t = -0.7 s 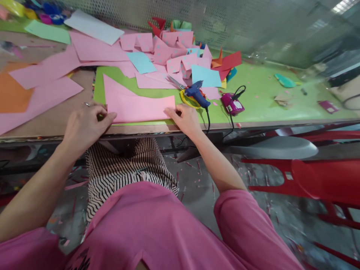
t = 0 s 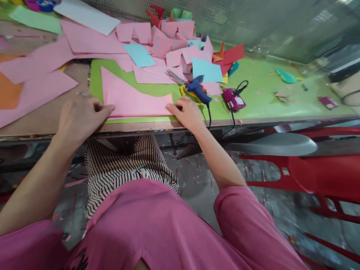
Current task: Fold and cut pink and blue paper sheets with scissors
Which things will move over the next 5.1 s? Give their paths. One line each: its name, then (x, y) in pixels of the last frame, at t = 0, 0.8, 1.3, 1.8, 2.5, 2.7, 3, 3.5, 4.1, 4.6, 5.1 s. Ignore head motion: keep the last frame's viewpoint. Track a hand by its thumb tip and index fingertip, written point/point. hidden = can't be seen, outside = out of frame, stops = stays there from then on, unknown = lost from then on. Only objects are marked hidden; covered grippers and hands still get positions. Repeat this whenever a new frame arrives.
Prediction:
pink paper sheet: (134, 101) (134, 103) (134, 100) (138, 98) (136, 99) (137, 99) (134, 100) (132, 99) (133, 99) (132, 96) (134, 93)
left hand: (113, 105)/(104, 115) (109, 109)/(106, 115) (110, 105)/(107, 110) (111, 109)/(104, 115) (112, 108)/(107, 115) (112, 109)/(107, 115) (112, 109)/(105, 116) (111, 109)/(104, 115) (113, 109)/(109, 104) (124, 117)/(139, 113) (127, 117)/(139, 115)
right hand: (166, 105)/(176, 113) (166, 104)/(175, 111) (165, 100)/(173, 108) (166, 107)/(174, 112) (165, 106)/(176, 111) (166, 105)/(175, 109) (168, 103)/(175, 110) (167, 103)/(175, 109) (165, 104)/(174, 108) (166, 104)/(173, 108) (155, 115)/(152, 108)

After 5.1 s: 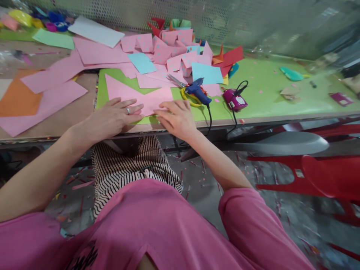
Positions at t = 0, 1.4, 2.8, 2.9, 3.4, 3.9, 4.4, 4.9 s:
pink paper sheet: (138, 98) (136, 101) (114, 116) (112, 110) (125, 111) (124, 111) (122, 111) (120, 113)
yellow-handled scissors: (182, 87) (182, 87) (182, 87) (182, 87) (182, 87) (182, 87) (185, 92) (193, 118)
blue glue gun: (198, 91) (198, 91) (198, 91) (198, 91) (199, 92) (224, 101) (227, 104) (227, 104)
left hand: (132, 121)/(143, 118) (144, 129)/(146, 114) (89, 84)/(96, 89) (91, 60)/(97, 74) (128, 84)/(127, 89) unknown
right hand: (157, 118)/(155, 112) (173, 119)/(172, 112) (162, 121)/(164, 130) (166, 121)/(170, 132) (199, 101)/(202, 93) (225, 109)/(226, 102) (196, 101)/(195, 93) (192, 131)/(194, 127)

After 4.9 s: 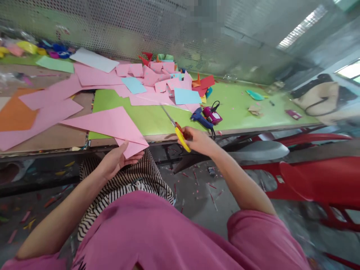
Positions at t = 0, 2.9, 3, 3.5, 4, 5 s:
pink paper sheet: (112, 126) (85, 145) (84, 145) (91, 147) (90, 148) (93, 148)
yellow-handled scissors: (177, 130) (168, 188) (168, 188) (166, 189) (165, 190) (164, 191)
left hand: (131, 139)/(139, 147) (129, 164)/(122, 160) (129, 165)/(123, 160) (135, 170)/(128, 167) (134, 171)/(128, 168) (126, 168)/(118, 164)
right hand: (177, 141)/(179, 138) (187, 209)/(169, 199) (186, 208)/(171, 199) (183, 208)/(161, 201) (173, 212)/(166, 200) (168, 215)/(159, 199)

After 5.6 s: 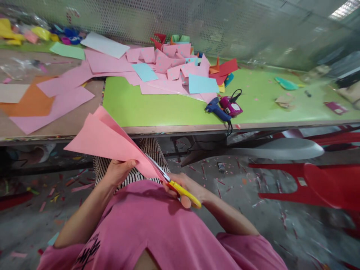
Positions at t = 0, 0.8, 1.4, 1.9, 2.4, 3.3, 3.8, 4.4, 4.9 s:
pink paper sheet: (108, 140) (112, 143) (115, 145) (114, 145) (109, 144) (98, 141) (100, 140) (105, 143) (103, 147)
yellow-handled scissors: (172, 183) (172, 182) (170, 183) (173, 181) (173, 181) (165, 174) (162, 175) (162, 177) (162, 178)
right hand: (191, 205)/(172, 191) (175, 208)/(166, 190) (179, 203)/(168, 192) (180, 212)/(172, 192) (180, 210)/(165, 186) (165, 199)/(157, 181) (173, 195)/(157, 184) (178, 198)/(162, 186) (160, 204)/(162, 183)

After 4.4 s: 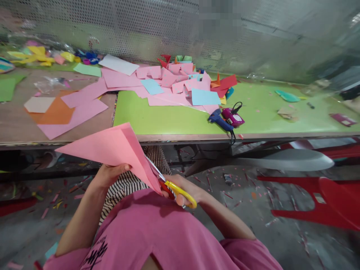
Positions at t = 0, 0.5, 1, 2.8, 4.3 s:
pink paper sheet: (115, 149) (113, 152) (116, 153) (116, 148) (122, 152)
left hand: (130, 165)/(127, 156) (130, 163)/(126, 161) (135, 168)/(129, 165) (133, 160)/(126, 154) (139, 163)/(138, 154)
right hand: (184, 203)/(168, 193) (167, 209)/(167, 190) (167, 206)/(174, 188) (171, 208)/(170, 187) (187, 204)/(173, 196)

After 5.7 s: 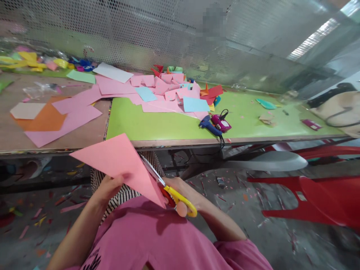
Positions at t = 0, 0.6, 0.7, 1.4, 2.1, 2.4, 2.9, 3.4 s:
pink paper sheet: (121, 161) (125, 162) (123, 163) (123, 162) (125, 163) (126, 164) stops
yellow-handled scissors: (167, 188) (166, 188) (166, 190) (165, 188) (165, 186) (165, 185) (163, 182) (162, 180)
left hand: (124, 175)/(127, 172) (122, 169)/(123, 172) (122, 168)/(123, 171) (123, 168)/(122, 167) (125, 169)/(124, 168) (126, 169)/(124, 168) (129, 169)/(126, 168) (131, 170)/(126, 169)
right hand: (175, 208)/(168, 197) (163, 211)/(159, 191) (162, 214)/(160, 193) (170, 205)/(166, 193) (172, 204)/(166, 191) (172, 204)/(165, 190) (159, 198)/(160, 189) (159, 197)/(158, 186)

